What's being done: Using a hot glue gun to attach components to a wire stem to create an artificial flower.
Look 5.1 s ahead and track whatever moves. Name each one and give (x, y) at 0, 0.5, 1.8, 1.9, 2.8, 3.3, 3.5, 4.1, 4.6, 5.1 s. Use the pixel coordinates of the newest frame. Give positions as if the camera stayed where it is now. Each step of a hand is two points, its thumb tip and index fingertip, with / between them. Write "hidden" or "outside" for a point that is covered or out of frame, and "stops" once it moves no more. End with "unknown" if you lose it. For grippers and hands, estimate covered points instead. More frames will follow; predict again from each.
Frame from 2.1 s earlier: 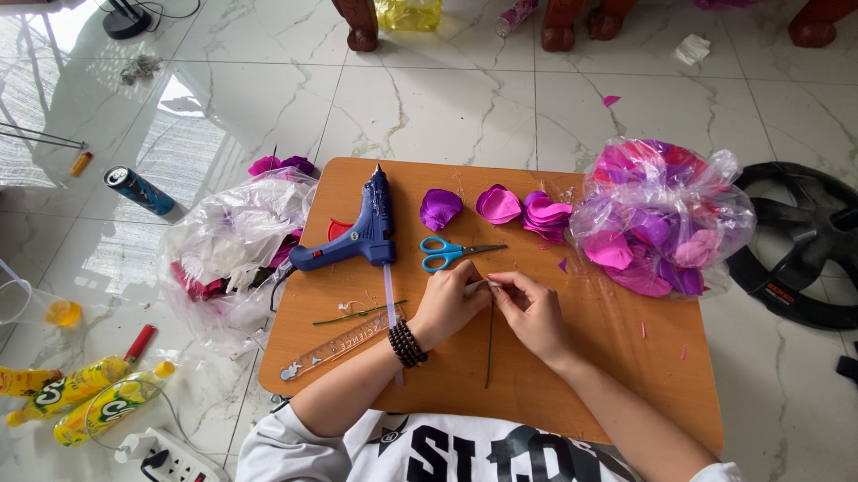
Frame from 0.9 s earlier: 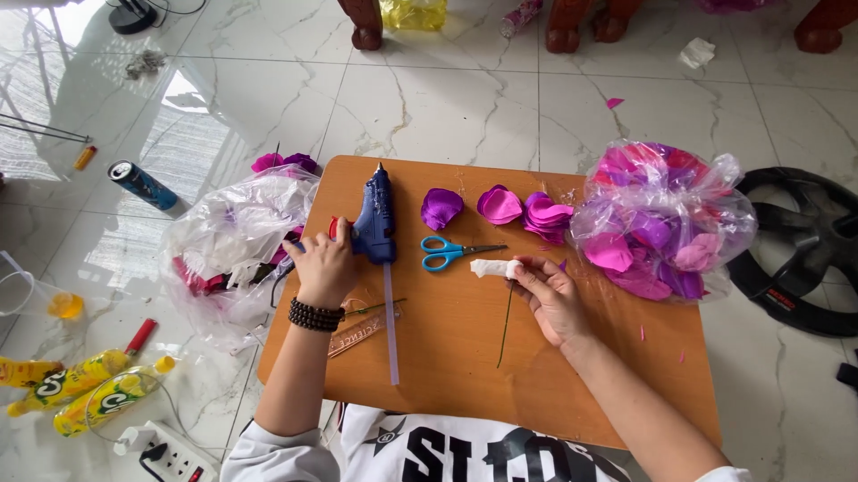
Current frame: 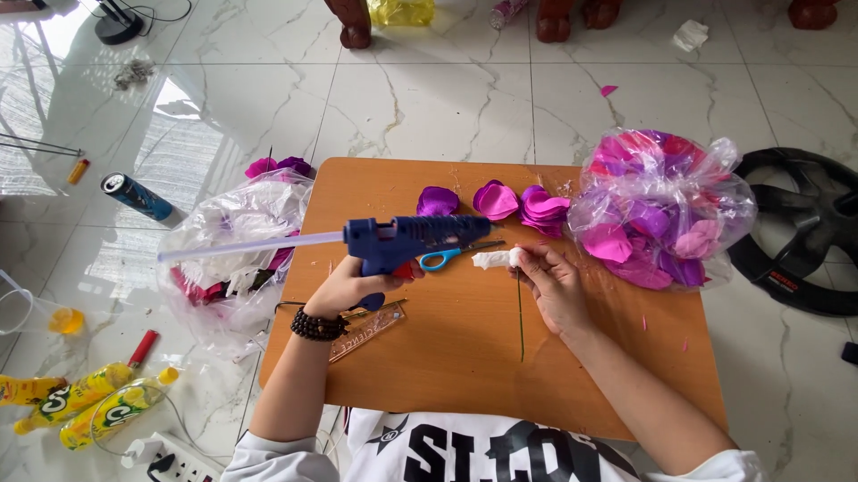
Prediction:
blue hot glue gun: (395, 242) (410, 252) (417, 260) (417, 260) (415, 256) (414, 257) (416, 258) (414, 262) (352, 201) (368, 200)
green wire stem with white tissue bud: (516, 269) (519, 266) (517, 265) (517, 265) (513, 266) (514, 267) (515, 267) (522, 262) (508, 276) (418, 338)
left hand: (405, 283)/(410, 256) (420, 292)/(426, 271) (425, 299)/(426, 282) (425, 298)/(426, 282) (426, 293)/(426, 278) (427, 295)/(427, 276) (427, 297)/(426, 281) (422, 298)/(425, 280) (345, 239)/(328, 205) (356, 239)/(334, 196)
right hand: (524, 256)/(521, 245) (529, 253)/(525, 242) (525, 255)/(524, 242) (525, 255)/(524, 242) (521, 256)/(521, 244) (522, 255)/(527, 243) (522, 255)/(527, 244) (533, 250)/(538, 245) (518, 263)/(521, 247) (421, 329)/(417, 314)

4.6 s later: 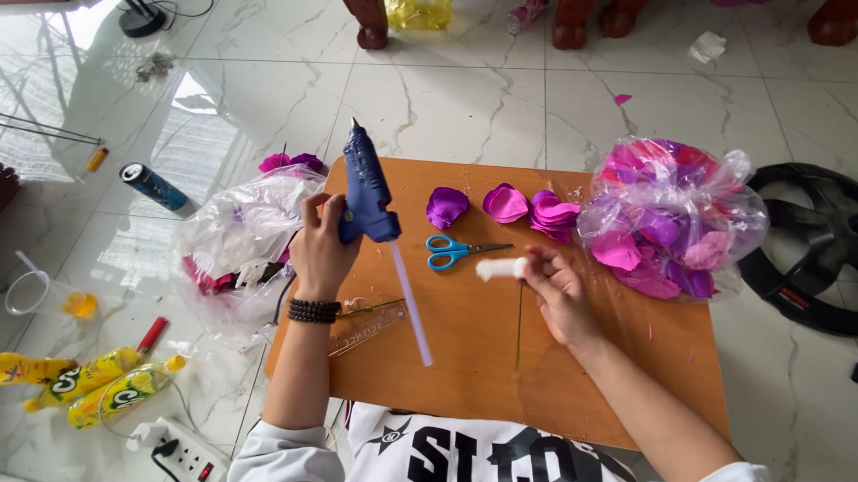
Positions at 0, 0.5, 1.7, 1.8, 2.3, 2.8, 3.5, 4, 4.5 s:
blue hot glue gun: (366, 198) (382, 198) (381, 199) (381, 200) (381, 199) (377, 200) (377, 221) (360, 234) (356, 233)
green wire stem with white tissue bud: (517, 278) (426, 335) (422, 336) (422, 336) (425, 334) (427, 327) (531, 286) (509, 292) (515, 282)
left hand: (357, 235)/(342, 201) (368, 236)/(349, 193) (371, 238)/(347, 195) (371, 236)/(347, 196) (372, 235)/(348, 195) (371, 234)/(354, 202) (377, 260)/(350, 221) (333, 266)/(350, 220) (460, 278)/(454, 248)
right hand: (527, 266)/(531, 250) (430, 326)/(426, 312) (423, 330)/(421, 318) (423, 330)/(421, 318) (424, 329)/(423, 316) (429, 320)/(430, 306) (536, 273)/(532, 258) (514, 280)/(511, 271) (525, 272)/(517, 260)

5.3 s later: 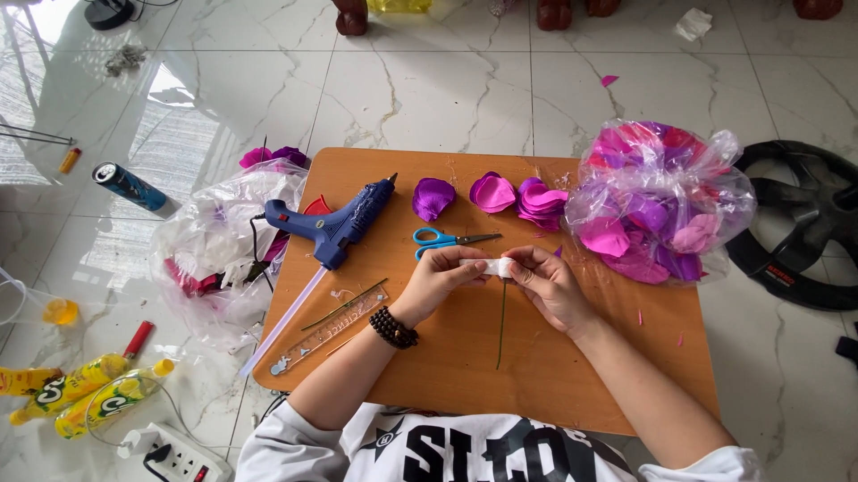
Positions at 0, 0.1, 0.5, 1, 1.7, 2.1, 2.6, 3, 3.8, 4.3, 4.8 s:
left hand: (483, 265)/(487, 256) (483, 265)/(488, 257) (488, 273)/(491, 266) (489, 275)/(491, 270) (491, 276)/(492, 271) (489, 270)/(493, 266) (490, 280)/(495, 275) (497, 288)/(499, 284) (495, 269)/(497, 269) (484, 263)/(490, 273) (490, 270)/(493, 275)
right hand: (513, 266)/(509, 255) (512, 266)/(508, 254) (510, 269)/(506, 259) (507, 269)/(505, 262) (502, 270)/(503, 264) (508, 269)/(509, 256) (509, 281)/(501, 268) (508, 286)/(501, 275) (508, 268)/(499, 261) stops

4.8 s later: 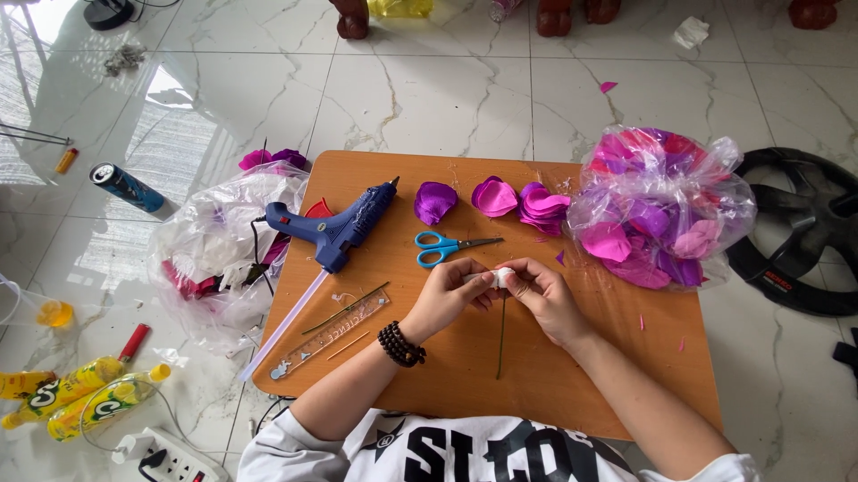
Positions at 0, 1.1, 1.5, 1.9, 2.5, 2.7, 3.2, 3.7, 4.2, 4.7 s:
blue hot glue gun: (341, 232) (341, 232) (341, 232) (349, 232) (341, 223) (395, 253) (411, 263) (419, 268) stops
green wire stem with white tissue bud: (503, 287) (505, 284) (511, 274) (507, 278) (506, 277) (515, 268) stops
left hand: (492, 276)/(495, 280) (488, 272)/(493, 282) (335, 242)/(344, 205) (313, 234)/(335, 202) (370, 273)/(379, 244) (402, 302)/(409, 281) (419, 312)/(419, 292) (423, 317)/(424, 293) (417, 315)/(422, 300) (434, 322)/(436, 292)
right hand: (507, 276)/(500, 267) (513, 274)/(504, 264) (524, 266)/(513, 259) (519, 267)/(508, 263) (518, 267)/(508, 262) (527, 259)/(520, 252) stops

